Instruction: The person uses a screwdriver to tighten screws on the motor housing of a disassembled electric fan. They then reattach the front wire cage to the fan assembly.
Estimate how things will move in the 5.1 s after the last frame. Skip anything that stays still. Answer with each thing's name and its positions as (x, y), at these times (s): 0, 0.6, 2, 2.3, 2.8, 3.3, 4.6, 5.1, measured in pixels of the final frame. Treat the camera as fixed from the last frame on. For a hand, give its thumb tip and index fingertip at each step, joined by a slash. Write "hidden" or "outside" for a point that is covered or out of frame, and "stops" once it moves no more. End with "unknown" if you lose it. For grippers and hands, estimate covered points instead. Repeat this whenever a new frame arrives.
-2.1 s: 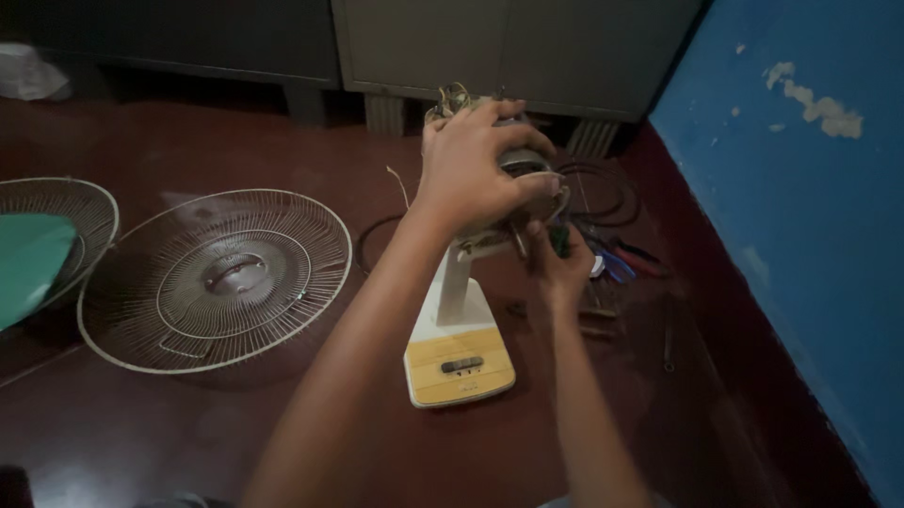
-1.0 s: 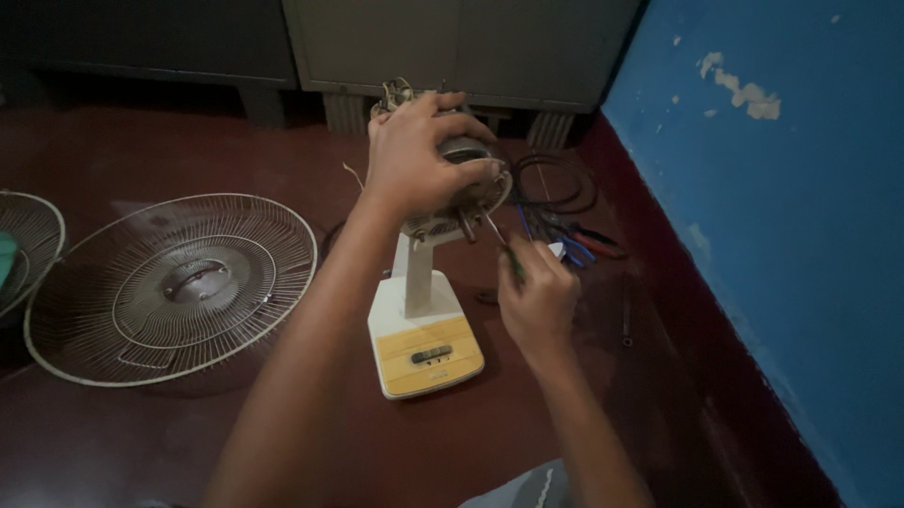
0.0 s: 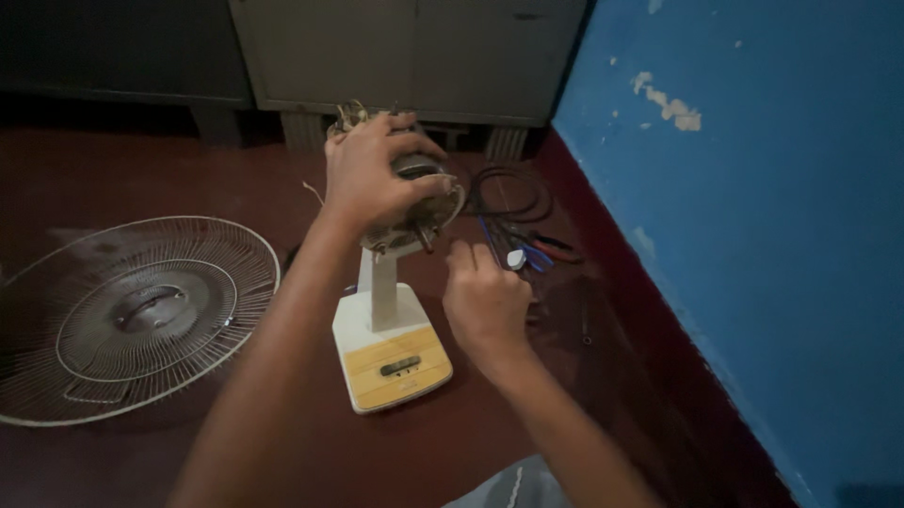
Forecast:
green-handled screwdriver: (458, 257) (456, 262) (460, 247) (455, 243) (458, 249) (449, 248) (466, 234) (465, 232)
left hand: (447, 187)/(435, 157) (464, 199)/(455, 172) (448, 192)/(438, 161) (448, 191)/(438, 162) (448, 190)/(437, 160) (447, 193)/(436, 162) (449, 189)/(444, 162) (451, 189)/(443, 164)
right hand: (457, 261)/(461, 255) (456, 263)/(450, 256) (462, 265)/(467, 252) (459, 262)/(464, 245) (461, 267)/(467, 254) (455, 266)/(460, 258) (443, 226)/(450, 224) (446, 223)/(448, 224)

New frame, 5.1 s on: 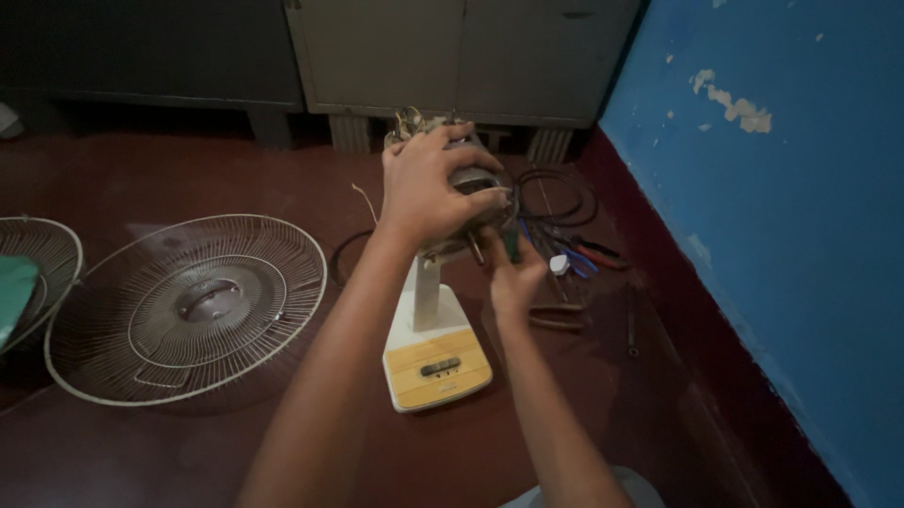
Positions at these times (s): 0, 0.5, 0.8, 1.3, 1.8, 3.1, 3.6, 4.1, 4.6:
green-handled screwdriver: (510, 240) (516, 240) (514, 234) (514, 233) (519, 227) (522, 225) (508, 232) (502, 234) (500, 234)
left hand: (500, 199)/(493, 172) (499, 194)/(492, 170) (495, 197)/(491, 174) (498, 198)/(492, 173) (496, 199)/(491, 174) (500, 201)/(492, 178) (476, 205)/(474, 176) (468, 202)/(470, 173) (466, 200)/(468, 175)
right hand: (491, 230)/(492, 231) (485, 236)/(494, 235) (483, 231)/(491, 230) (486, 229)/(490, 229) (486, 230)/(493, 230) (483, 233)/(508, 209) (469, 239)/(484, 227) (462, 237)/(479, 229) (460, 235)/(474, 227)

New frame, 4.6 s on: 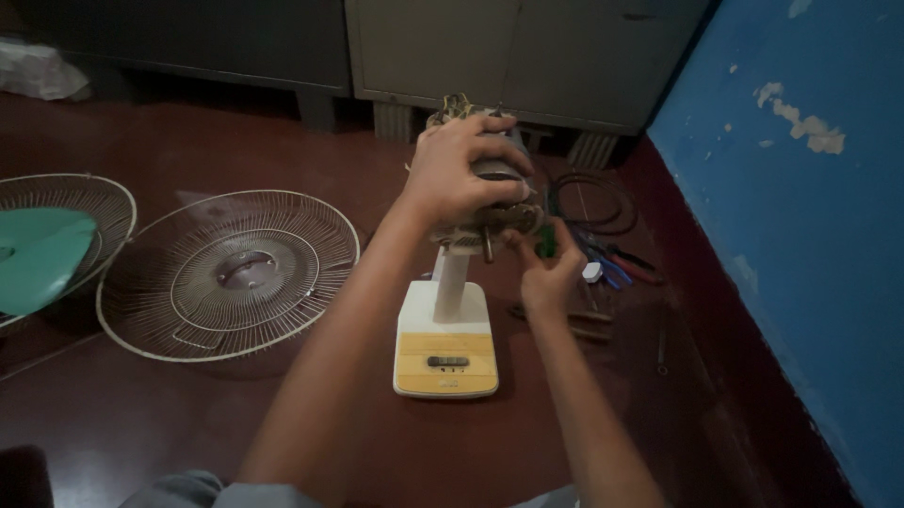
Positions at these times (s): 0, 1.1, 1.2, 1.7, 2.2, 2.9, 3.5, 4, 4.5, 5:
green-handled screwdriver: (547, 233) (546, 237) (545, 237) (546, 239) (551, 283) (529, 259) (529, 271) (528, 279) (531, 276) (522, 261)
right hand: (505, 230)/(520, 224) (509, 233)/(524, 222) (509, 233)/(521, 226) (507, 235)/(525, 222) (535, 278)/(540, 285) (528, 279)/(537, 263) (525, 270)/(528, 263) (532, 273)/(526, 265) (523, 278)/(531, 265) (525, 258)/(517, 261)

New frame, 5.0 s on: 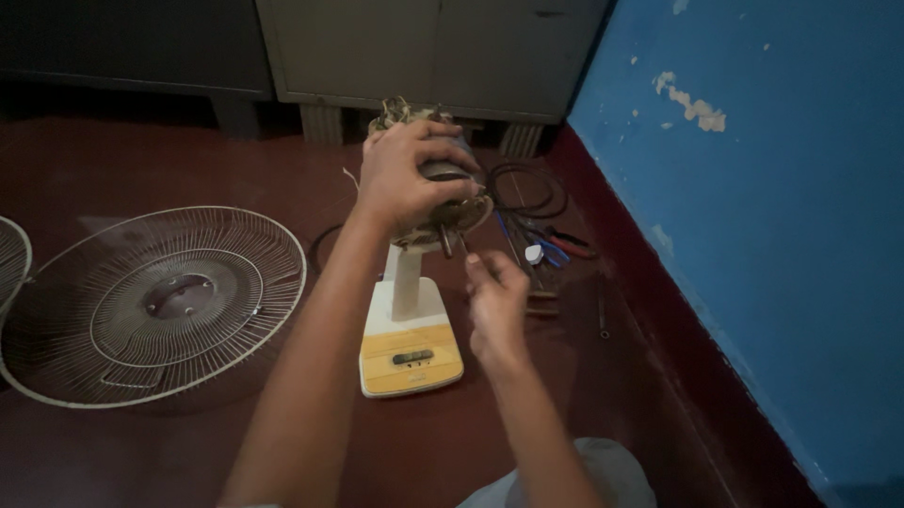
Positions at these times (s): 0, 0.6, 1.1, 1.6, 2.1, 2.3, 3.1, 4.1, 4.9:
white and yellow fan body with motor: (410, 260) (411, 261) (413, 258) (409, 256) (406, 258) (404, 260) (414, 257) (441, 259) (439, 264)
green-handled screwdriver: (468, 254) (492, 242) (491, 237) (484, 239) (492, 230) (490, 231) (520, 282) (492, 302) (491, 268)
left hand: (470, 193)/(470, 169) (474, 196)/(470, 170) (474, 197)/(470, 171) (474, 194)/(472, 171) (475, 196)/(468, 172) (475, 198)/(469, 175) (480, 195)/(473, 169) (463, 234)/(479, 167) (453, 232)/(481, 169)
right hand: (470, 250)/(463, 254) (467, 239)/(476, 234) (462, 233)/(476, 228) (468, 232)/(479, 231) (462, 226)/(466, 218) (462, 225)/(467, 223) (511, 287)/(507, 291) (487, 313)/(482, 309) (489, 272)/(495, 267)

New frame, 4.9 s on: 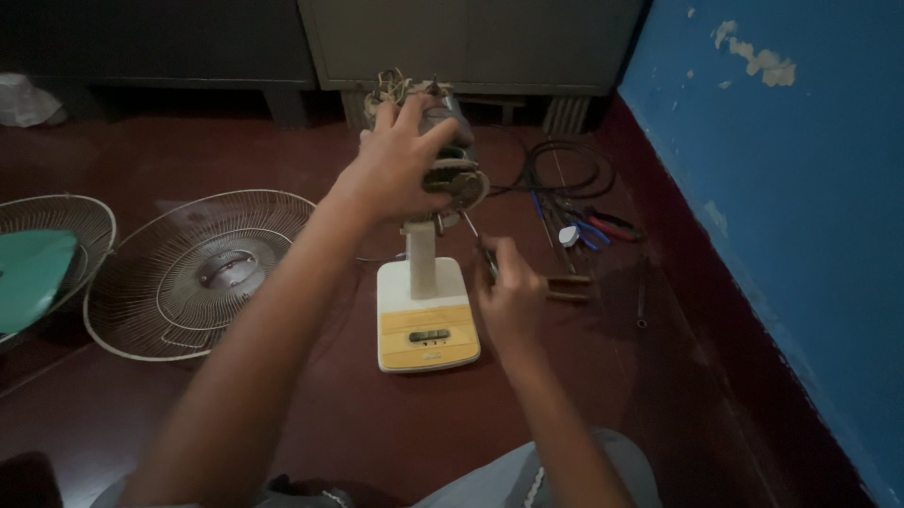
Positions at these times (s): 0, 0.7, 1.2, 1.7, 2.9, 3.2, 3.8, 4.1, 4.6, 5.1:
green-handled screwdriver: (482, 246) (468, 232) (478, 250) (477, 244) (513, 234) (490, 228) (477, 215) stops
left hand: (439, 207)/(463, 138) (442, 204)/(464, 138) (452, 204)/(468, 145) (450, 206)/(466, 141) (452, 205)/(463, 138) (458, 198)/(465, 138) stops
right hand: (479, 250)/(485, 245) (481, 243)/(482, 239) (481, 235)/(478, 243) (471, 247)/(477, 250) (502, 235)/(514, 229) (463, 222)/(475, 225) (448, 211)/(455, 211) (457, 202)/(458, 218) (454, 203)/(455, 212) (455, 208)/(471, 204)

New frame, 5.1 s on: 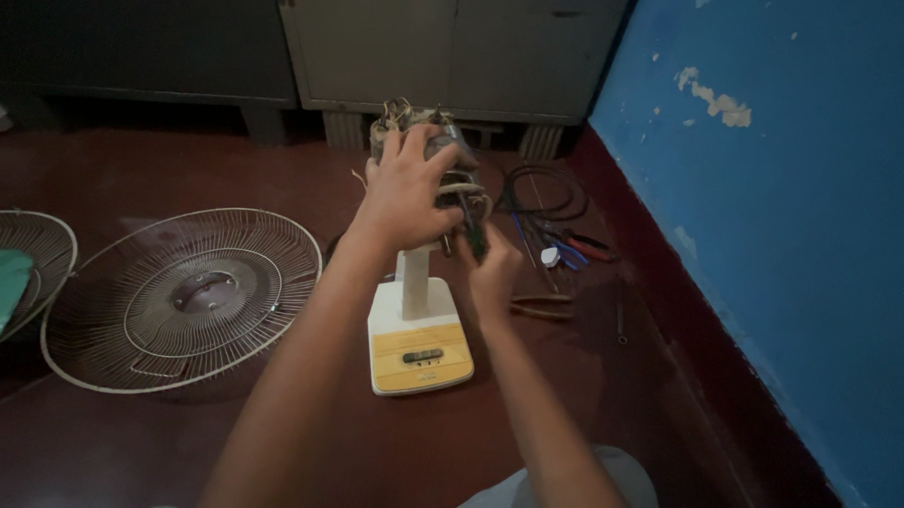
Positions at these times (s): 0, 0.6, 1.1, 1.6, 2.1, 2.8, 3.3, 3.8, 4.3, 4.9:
white and yellow fan body with motor: (417, 260) (419, 261) (418, 260) (414, 258) (411, 260) (410, 259) (416, 265) (412, 256) (420, 318) (433, 346)
green-handled screwdriver: (473, 233) (476, 234) (487, 229) (491, 228) (498, 230) (508, 344) (476, 382) (529, 352) (587, 289) (545, 251)
left hand: (459, 218)/(462, 157) (463, 217)/(469, 168) (462, 217)/(475, 172) (464, 213)/(474, 171) (466, 212)/(476, 171) (475, 203)/(466, 168) (482, 193)/(473, 164) (444, 131)/(431, 114) (256, 261)/(263, 253) (272, 354)/(285, 354)
right hand: (455, 230)/(468, 225) (462, 237)/(474, 228) (470, 235)/(474, 219) (466, 227)/(475, 219) (466, 225)/(472, 218) (496, 333)/(486, 345) (467, 367)/(453, 374) (517, 339)/(505, 344) (573, 285)/(587, 300) (535, 255)/(559, 259)

